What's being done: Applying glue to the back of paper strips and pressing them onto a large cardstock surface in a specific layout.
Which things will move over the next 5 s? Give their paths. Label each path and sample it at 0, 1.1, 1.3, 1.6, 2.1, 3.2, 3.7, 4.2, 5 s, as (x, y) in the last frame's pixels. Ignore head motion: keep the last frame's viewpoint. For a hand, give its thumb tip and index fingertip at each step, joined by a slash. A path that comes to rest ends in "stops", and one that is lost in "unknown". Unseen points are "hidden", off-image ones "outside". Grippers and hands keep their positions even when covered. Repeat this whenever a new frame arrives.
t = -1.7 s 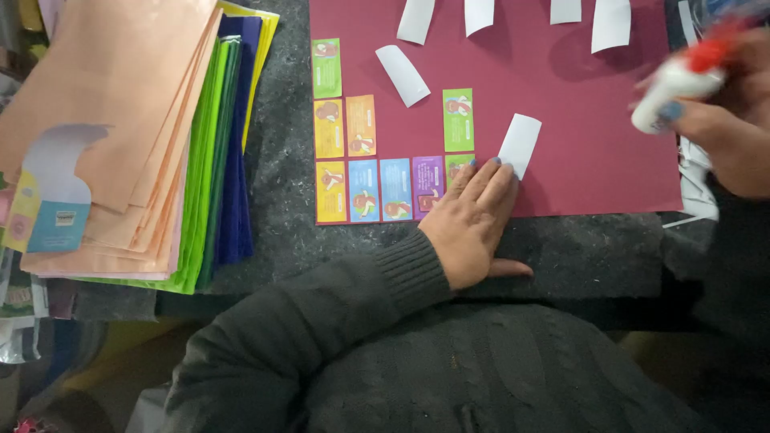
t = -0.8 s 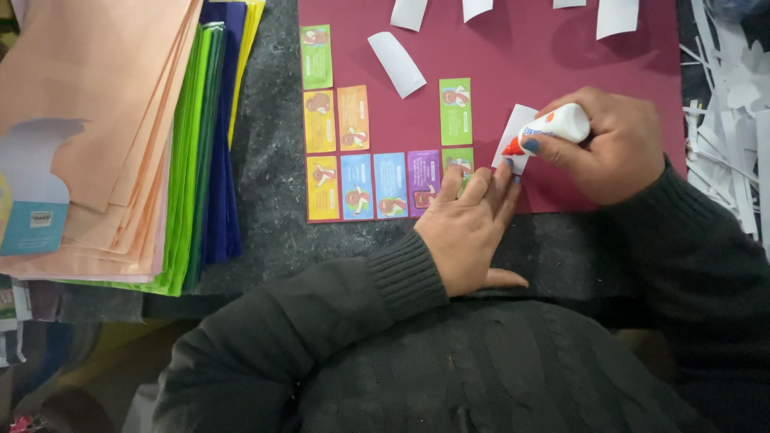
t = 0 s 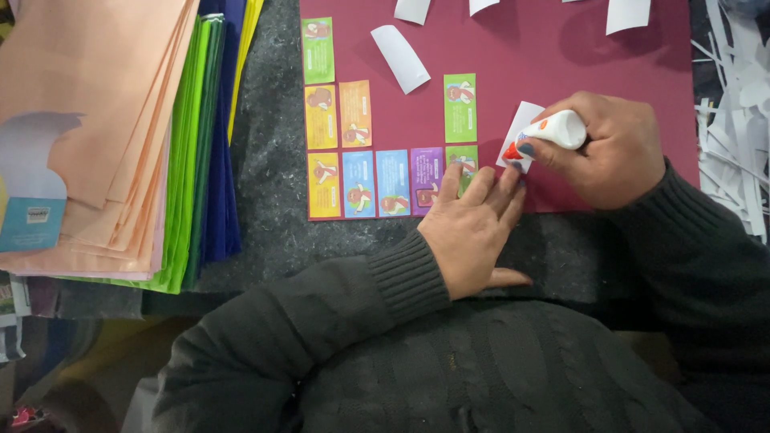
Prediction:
white glue bottle with orange cap: (549, 133) (572, 95) (596, 85) (584, 88) (577, 90) (552, 125) (588, 88) (594, 99) (573, 132)
left hand: (528, 282)/(517, 182) (530, 279)/(517, 184) (528, 281)/(516, 185) (528, 282)/(519, 185) (529, 280)/(518, 186) (526, 279)/(517, 186) (528, 280)/(516, 186) (528, 280)/(516, 183) (524, 266)/(510, 195)
right hand: (525, 145)/(544, 127) (554, 105)/(572, 103) (577, 90)/(596, 77) (561, 99)/(576, 88) (563, 94)/(580, 87) (535, 129)/(544, 114) (562, 93)/(584, 83) (571, 108)/(592, 99) (555, 144)/(564, 128)

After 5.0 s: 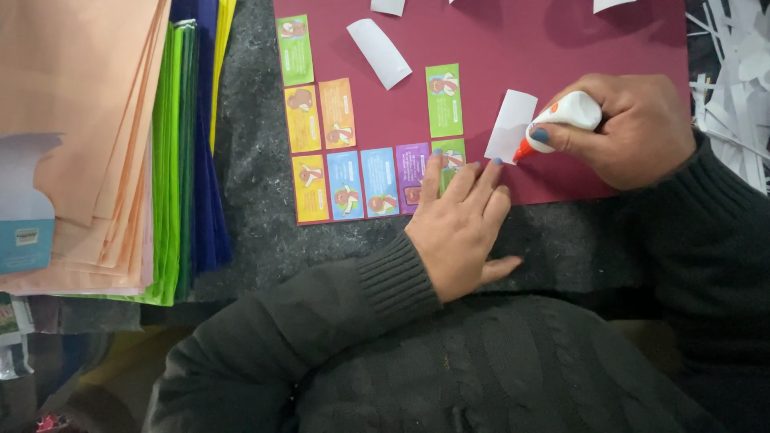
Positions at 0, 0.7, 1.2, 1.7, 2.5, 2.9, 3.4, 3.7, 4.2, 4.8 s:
white glue bottle with orange cap: (561, 120) (545, 123) (584, 78) (583, 74) (555, 120) (667, 39) (625, 57) (628, 64) (615, 74) (615, 74)
purple illustrated paper strip with white back: (510, 126) (507, 127) (509, 130) (511, 132) (509, 128) (510, 131) (512, 129) (513, 129) (514, 128) (565, 78)
left hand: (515, 262)/(497, 190) (512, 263)/(499, 193) (513, 262)/(497, 199) (513, 262)/(498, 198) (512, 263)/(499, 194) (515, 261)/(498, 198) (516, 260)/(501, 197) (514, 259)/(500, 198) (514, 260)/(503, 195) (520, 228)/(507, 197)
right hand: (542, 134)/(551, 116) (524, 133)/(535, 115) (559, 76)/(575, 73) (561, 73)/(581, 68) (541, 126)/(547, 113) (678, 45)/(665, 23) (611, 79)/(636, 36) (602, 72)/(624, 31) (547, 103)/(543, 93) (611, 108)/(603, 89)

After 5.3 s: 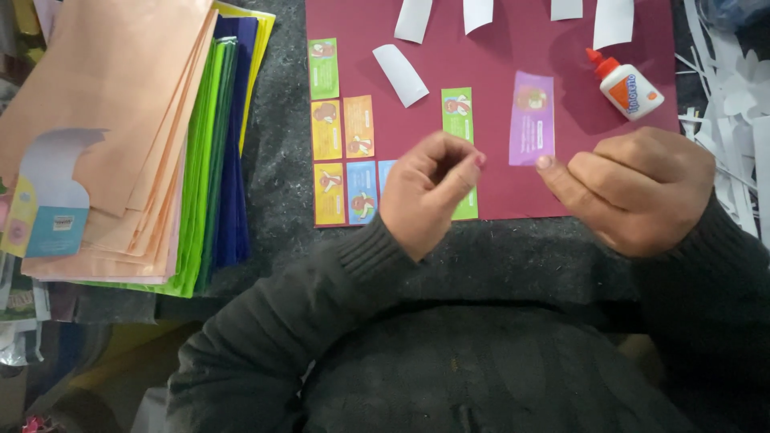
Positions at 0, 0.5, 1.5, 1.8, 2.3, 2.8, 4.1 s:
purple illustrated paper strip with white back: (532, 119) (512, 140) (498, 116) (450, 113) (443, 103) (450, 97) (426, 132)
purple illustrated paper strip with white back: (401, 75) (401, 75) (401, 75) (401, 75) (401, 75) (382, 48) (382, 62)
left hand: (477, 162)/(478, 170) (481, 153)/(475, 157) (470, 140)/(467, 137) (431, 203)/(425, 199) (410, 154)/(400, 156) (382, 103)/(380, 75) (466, 231)/(430, 201)
right hand: (555, 176)/(542, 162) (541, 191)/(520, 183) (529, 117)/(530, 117) (478, 110)/(477, 114) (460, 105)/(458, 107) (475, 90)/(469, 100) (448, 124)/(448, 123)

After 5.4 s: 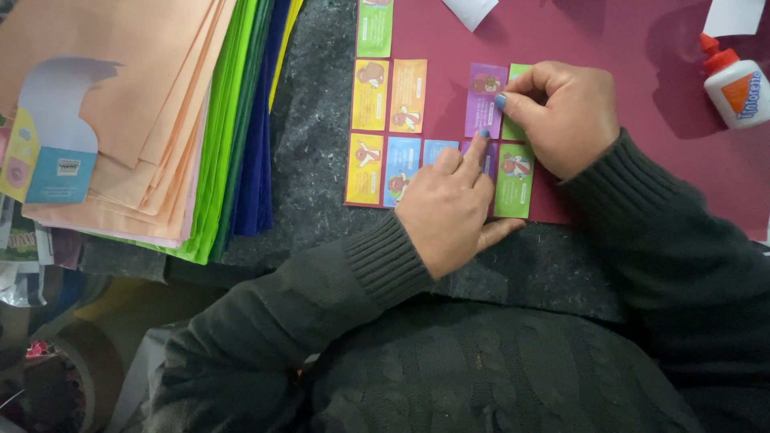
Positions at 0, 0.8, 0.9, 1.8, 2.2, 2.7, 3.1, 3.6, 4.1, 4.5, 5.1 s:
purple illustrated paper strip with white back: (485, 101) (485, 99) (485, 100) (485, 100) (485, 101) (488, 101) (508, 105) stops
purple illustrated paper strip with white back: (469, 12) (469, 12) (469, 12) (469, 12) (469, 12) (469, 12) (469, 12) (469, 12) (469, 12) (469, 12) outside
left hand: (518, 227)/(479, 180) (517, 226)/(479, 182) (516, 226)/(479, 182) (517, 228)/(479, 182) (518, 226)/(479, 183) (518, 219)/(479, 182) (469, 155)/(449, 141) (551, 173)/(519, 62) (550, 183)/(512, 68) (527, 122)/(477, 23) outside
right hand: (507, 97)/(510, 92) (506, 95)/(509, 88) (506, 96)/(509, 90) (500, 114)/(500, 73) (549, 71)/(549, 51) (650, 60)/(642, 11) (692, 116)/(701, 69) (653, 111)/(651, 77) (686, 110)/(679, 70) outside (726, 70)/outside

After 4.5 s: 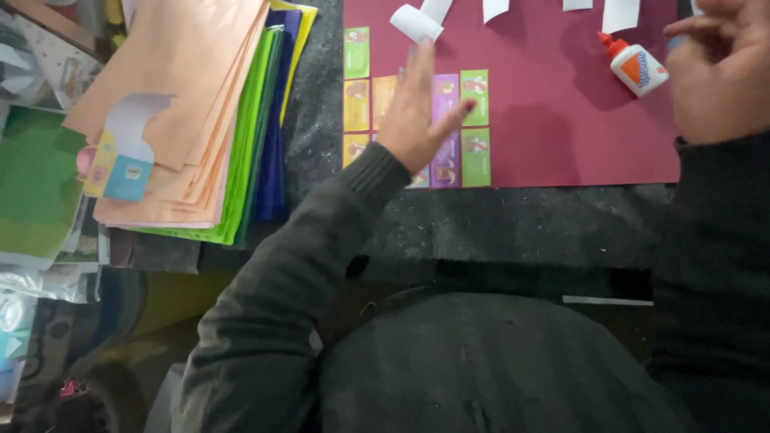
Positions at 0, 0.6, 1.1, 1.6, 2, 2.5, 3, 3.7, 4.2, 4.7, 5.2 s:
white glue bottle with orange cap: (636, 66) (636, 66) (660, 45) (661, 49) (664, 47) (671, 31) (484, 89) (464, 94) (463, 107) (471, 99) (484, 85)
purple illustrated paper strip with white back: (416, 24) (432, 13) (431, 23) outside (460, 67) (443, 68) (450, 101) (449, 115) stops
left hand: (473, 110)/(426, 41) (407, 2)/outside outside outside (445, 97)/(448, 90) (419, 83)/(424, 74) (423, 90)/(434, 87) (427, 91)/(440, 96) (423, 90)/(432, 95) (423, 89)/(432, 94) (418, 92)/(428, 99)
right hand: (688, 49)/(690, 40) (636, 64)/outside (633, 71)/(704, 2) (646, 72)/(703, 11) (657, 66)/(704, 17) (660, 52)/(704, 17) (488, 115)/(511, 65) (468, 101)/(493, 72) (470, 118)/(485, 82) (470, 113)/(486, 84) (485, 91)/(502, 74)

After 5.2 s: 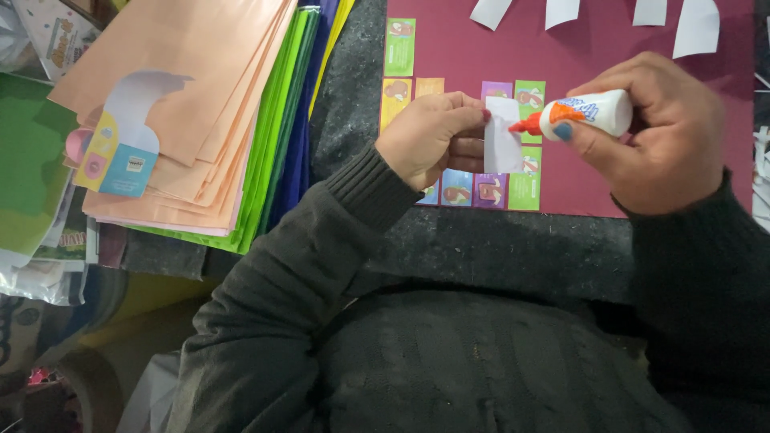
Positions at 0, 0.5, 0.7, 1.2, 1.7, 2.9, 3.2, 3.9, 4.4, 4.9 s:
white glue bottle with orange cap: (581, 115) (566, 137) (551, 151) (604, 109) (606, 116) (640, 68) (644, 82) (661, 82) stops
purple illustrated paper strip with white back: (502, 135) (503, 130) (503, 128) (510, 135) (509, 138) (558, 152) (564, 161) (527, 231) (522, 236) (512, 222)
left hand: (479, 110)/(487, 118) (481, 106)/(491, 118) (480, 105)/(491, 111) (485, 112)/(491, 118) (487, 111)/(490, 120) (522, 175)/(551, 175) (527, 182)/(547, 186) (497, 218)/(517, 203) (500, 222)/(520, 208) (508, 200)/(535, 177)
right hand: (565, 119)/(585, 104) (545, 144)/(568, 121) (531, 161)/(554, 132) (587, 119)/(607, 106) (588, 124)/(606, 111) (654, 73)/(678, 45) (642, 86)/(699, 53) (570, 174)/(563, 172) (537, 219)/(521, 213) (541, 216)/(531, 213)

